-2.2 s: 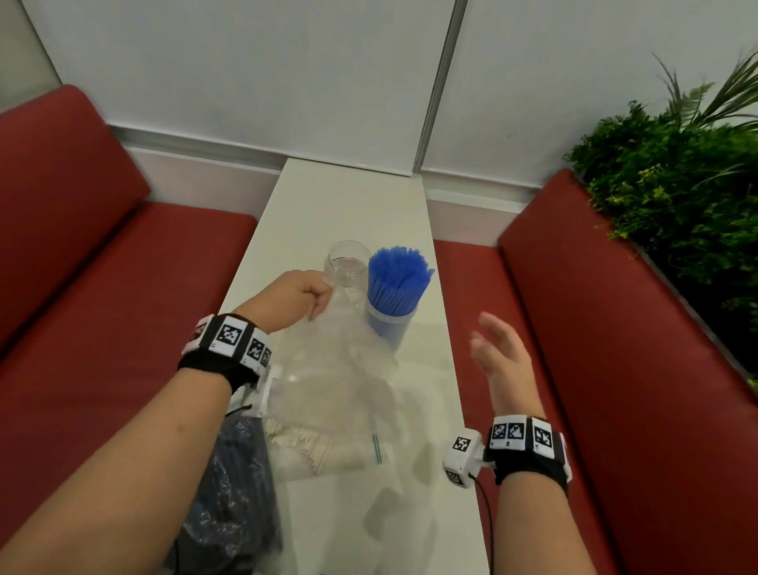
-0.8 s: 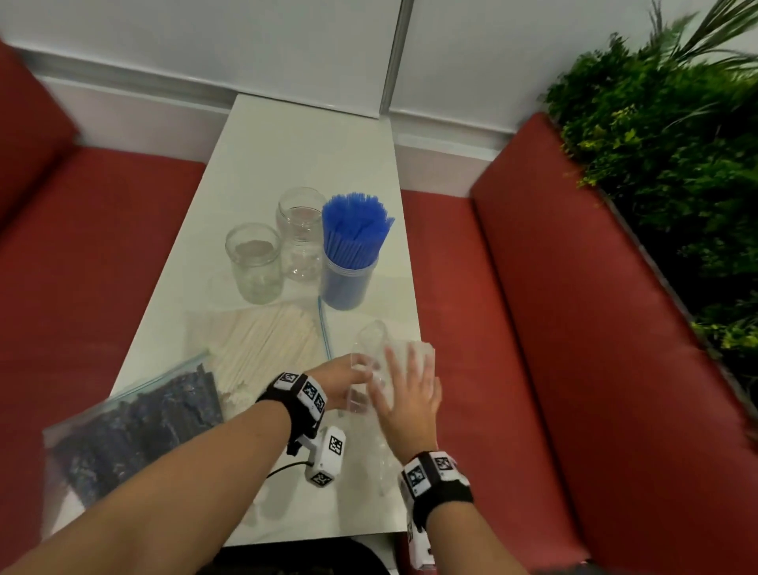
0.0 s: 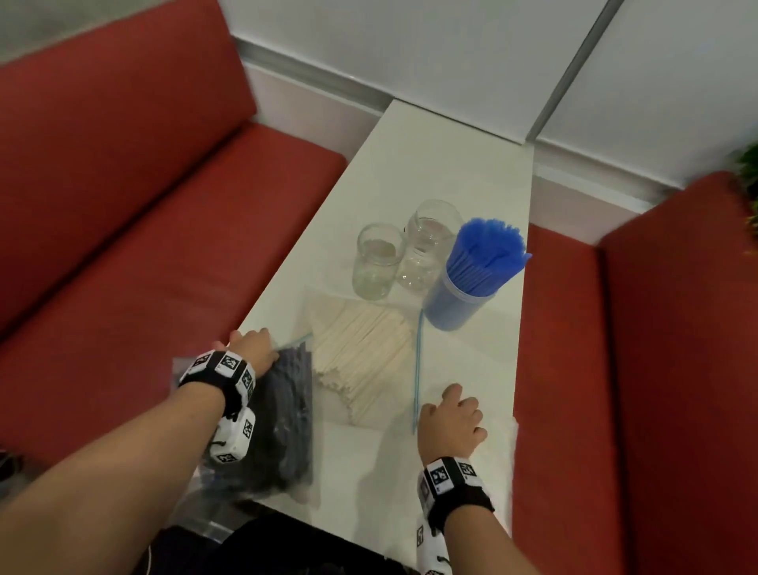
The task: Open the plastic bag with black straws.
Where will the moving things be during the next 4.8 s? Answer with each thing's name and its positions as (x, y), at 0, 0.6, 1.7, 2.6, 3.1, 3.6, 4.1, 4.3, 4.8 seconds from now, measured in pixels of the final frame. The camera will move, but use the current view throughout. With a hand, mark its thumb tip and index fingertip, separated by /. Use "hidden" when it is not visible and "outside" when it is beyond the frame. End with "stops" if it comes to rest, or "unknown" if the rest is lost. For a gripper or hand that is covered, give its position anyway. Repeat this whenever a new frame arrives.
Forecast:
zip bag of black straws: (263, 427) (241, 330) (268, 322) (350, 338) (339, 335) (359, 321) (368, 315) (362, 322) (370, 320)
left hand: (275, 352)/(264, 346) (329, 305)/(318, 307) (410, 291)/(416, 289) (379, 278)/(375, 277) (394, 275)/(405, 280) (373, 351)/(378, 359) (369, 318)/(382, 317) (371, 290)/(385, 319) (363, 306)/(375, 318)
right hand: (433, 411)/(444, 399) (348, 323)/(356, 319) (423, 289)/(411, 293) (451, 330)/(450, 325) (429, 311)/(414, 318) (435, 330)/(448, 318) (418, 336)/(437, 299) (412, 328)/(402, 319) (423, 347)/(417, 327)

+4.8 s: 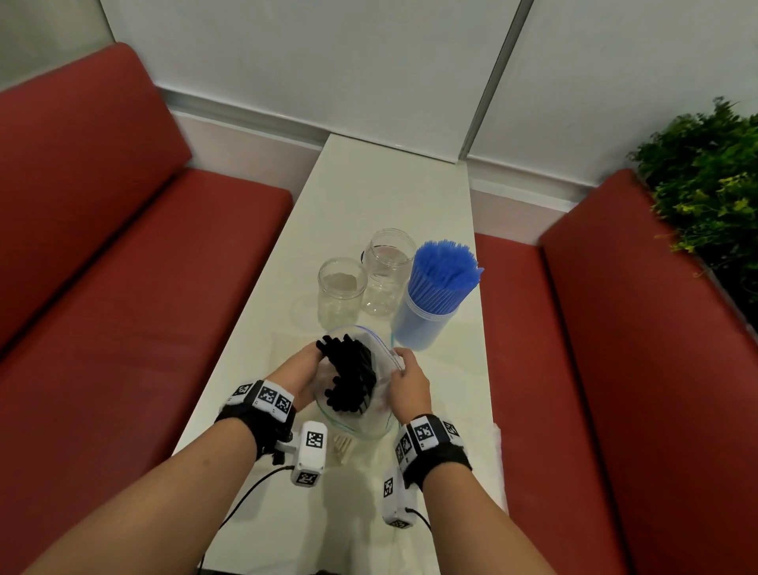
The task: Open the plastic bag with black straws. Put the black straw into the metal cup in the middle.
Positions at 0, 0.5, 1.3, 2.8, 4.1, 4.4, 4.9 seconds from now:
zip bag of black straws: (352, 379) (354, 366) (352, 361) (334, 392) (341, 399) (353, 429) (353, 429)
bunch of black straws: hidden hidden hidden hidden (371, 330) (373, 286) (369, 293)
left hand: (333, 343)/(347, 354) (330, 328)/(347, 331) (309, 339)/(315, 337) (321, 351)/(325, 340) (323, 311)/(334, 309) (344, 311)/(370, 334) (369, 332)/(378, 341)
right hand: (398, 372)/(390, 354) (403, 344)/(397, 344) (405, 344)/(386, 311) (345, 388)/(358, 375) (358, 317)/(363, 305) (371, 263)/(377, 258) (366, 251)/(368, 246)

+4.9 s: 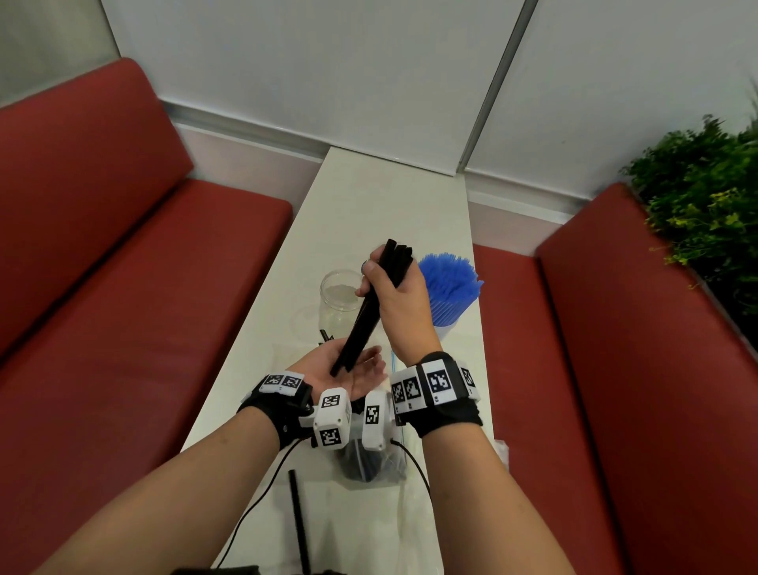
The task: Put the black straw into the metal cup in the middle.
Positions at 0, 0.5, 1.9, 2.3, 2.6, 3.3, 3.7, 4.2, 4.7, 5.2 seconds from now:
zip bag of black straws: (364, 451) (364, 451) (364, 451) (364, 451) (364, 451) (364, 451) (364, 451) (355, 410) (357, 417) (359, 422)
bunch of black straws: (373, 306) (367, 309) (231, 393) (330, 332) (379, 306) (391, 265) (388, 244) (396, 237) (383, 279) (383, 279)
single black straw: (300, 522) (300, 522) (266, 511) (332, 342) hidden hidden hidden hidden hidden hidden
left hand: (371, 344)/(381, 353) (362, 340)/(363, 349) (255, 361)/(248, 384) (322, 281)/(351, 325) (379, 249)/(411, 301) (374, 293)/(380, 305) (350, 296)/(362, 309) (325, 336)/(313, 353) (350, 337)/(330, 341) (350, 347)/(349, 341)
right hand: (370, 265)/(372, 260) (344, 285)/(354, 295) (266, 450)/(278, 456) (327, 304)/(342, 311) (355, 292)/(361, 296) (377, 244)/(382, 242) (372, 207)/(377, 222) (377, 214)/(386, 223) (382, 234)/(391, 228) (362, 328)/(355, 312)

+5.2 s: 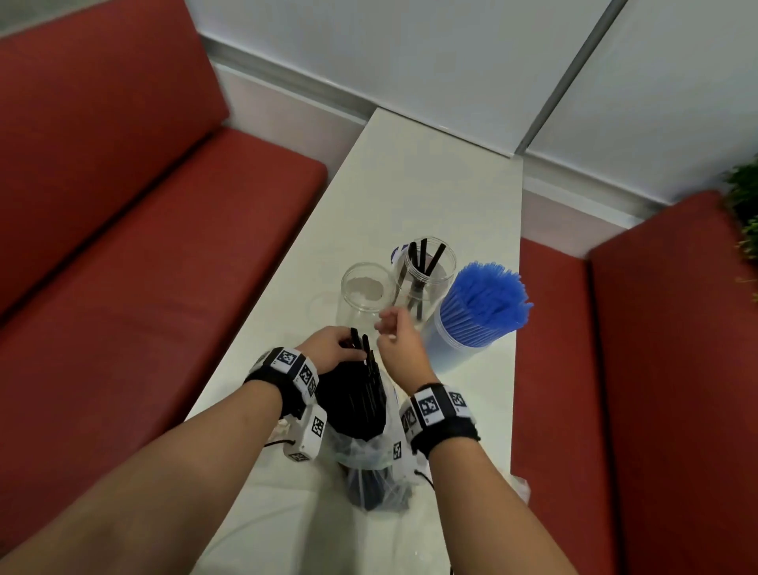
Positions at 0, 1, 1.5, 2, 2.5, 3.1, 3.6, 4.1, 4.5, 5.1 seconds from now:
zip bag of black straws: (365, 439) (355, 443) (370, 452) stops
bunch of black straws: hidden (364, 367) (395, 334) (415, 302) (422, 327) (394, 313) (478, 203) (428, 260) (420, 283) (420, 283)
left hand: (366, 355)/(366, 348) (333, 359)/(344, 349) (336, 335)/(355, 331) (384, 326)/(399, 332) (401, 339)/(414, 343) (376, 336)/(378, 346) (383, 339)/(388, 347) (353, 413)/(373, 395) (367, 386)/(368, 384) (375, 389)/(375, 380)
right hand: (383, 337)/(377, 319) (351, 361)/(350, 348) (391, 292)/(391, 281) (436, 247)/(450, 220) (417, 285)/(426, 260) (380, 271)/(381, 286) (467, 162)/(473, 172) (418, 234)/(429, 232) (458, 216)/(466, 201) (355, 409)/(358, 397)

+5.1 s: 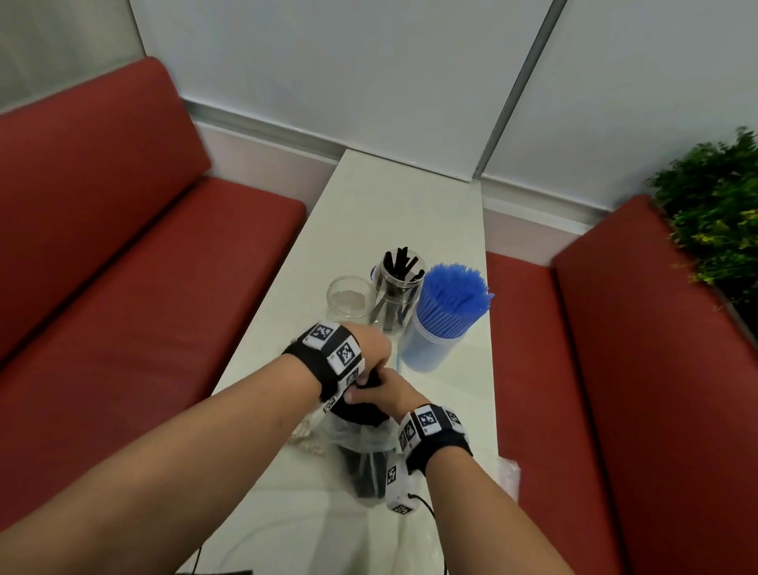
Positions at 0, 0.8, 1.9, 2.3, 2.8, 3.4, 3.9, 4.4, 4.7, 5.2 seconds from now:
zip bag of black straws: (364, 441) (370, 456) (364, 435) (364, 433) (363, 437) (367, 457) stops
bunch of black straws: hidden (401, 291) (415, 242) (395, 276) hidden hidden hidden hidden hidden hidden
bunch of black straws: hidden hidden hidden hidden hidden (380, 352) (397, 278) (384, 297) (372, 308) (388, 295)
left hand: (364, 377)/(363, 371) (385, 316)/(397, 327) (356, 404)/(371, 381) (351, 404)/(362, 388) (350, 386)/(357, 378) (341, 318)/(356, 293) (370, 321)/(395, 328) (374, 324)/(385, 335) (365, 334)/(374, 345) (362, 337)/(371, 345)
right hand: (348, 402)/(349, 389) (378, 260)/(386, 264) (403, 204)/(412, 216) (404, 218)/(412, 212) (373, 346)/(366, 334) (356, 343)/(363, 353) (363, 256)/(373, 274) (361, 260)/(373, 272) (353, 266)/(365, 276) (369, 262)/(376, 281)

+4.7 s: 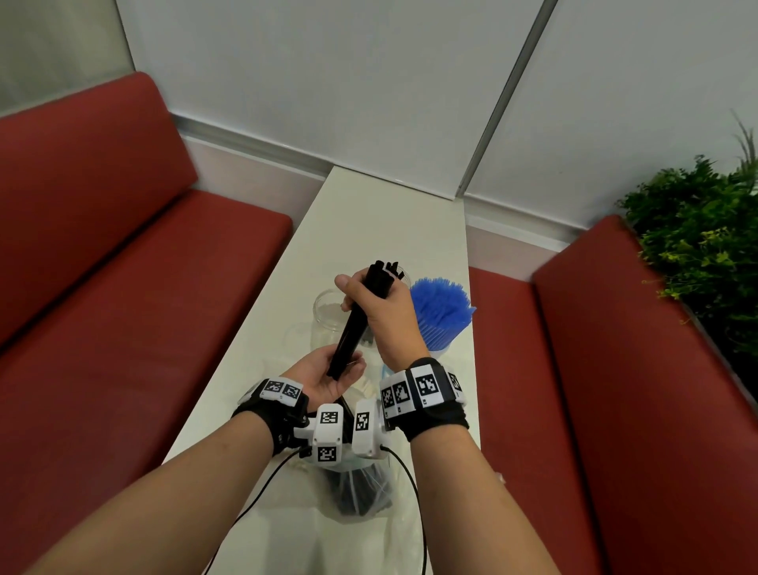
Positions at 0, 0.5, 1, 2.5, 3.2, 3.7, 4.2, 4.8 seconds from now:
zip bag of black straws: (354, 474) (354, 474) (347, 435) (345, 452) (355, 470) (344, 468) stops
bunch of black straws: (359, 320) (374, 307) (411, 240) hidden hidden hidden hidden hidden
bunch of black straws: hidden hidden hidden hidden (365, 392) (383, 388) (366, 375) (362, 311)
left hand: (351, 346)/(360, 357) (348, 349)/(357, 357) (351, 383)/(359, 384) (331, 393)/(339, 389) (362, 376)/(366, 359) (349, 366)/(349, 363) (357, 347)/(361, 340) (342, 317)/(364, 344)
right hand: (341, 279)/(352, 289) (356, 275)/(362, 294) (401, 207)/(404, 225) (337, 415)/(337, 393) (349, 392)/(344, 386) (368, 368)/(363, 369) (356, 363)/(352, 354) (351, 291)/(355, 286)

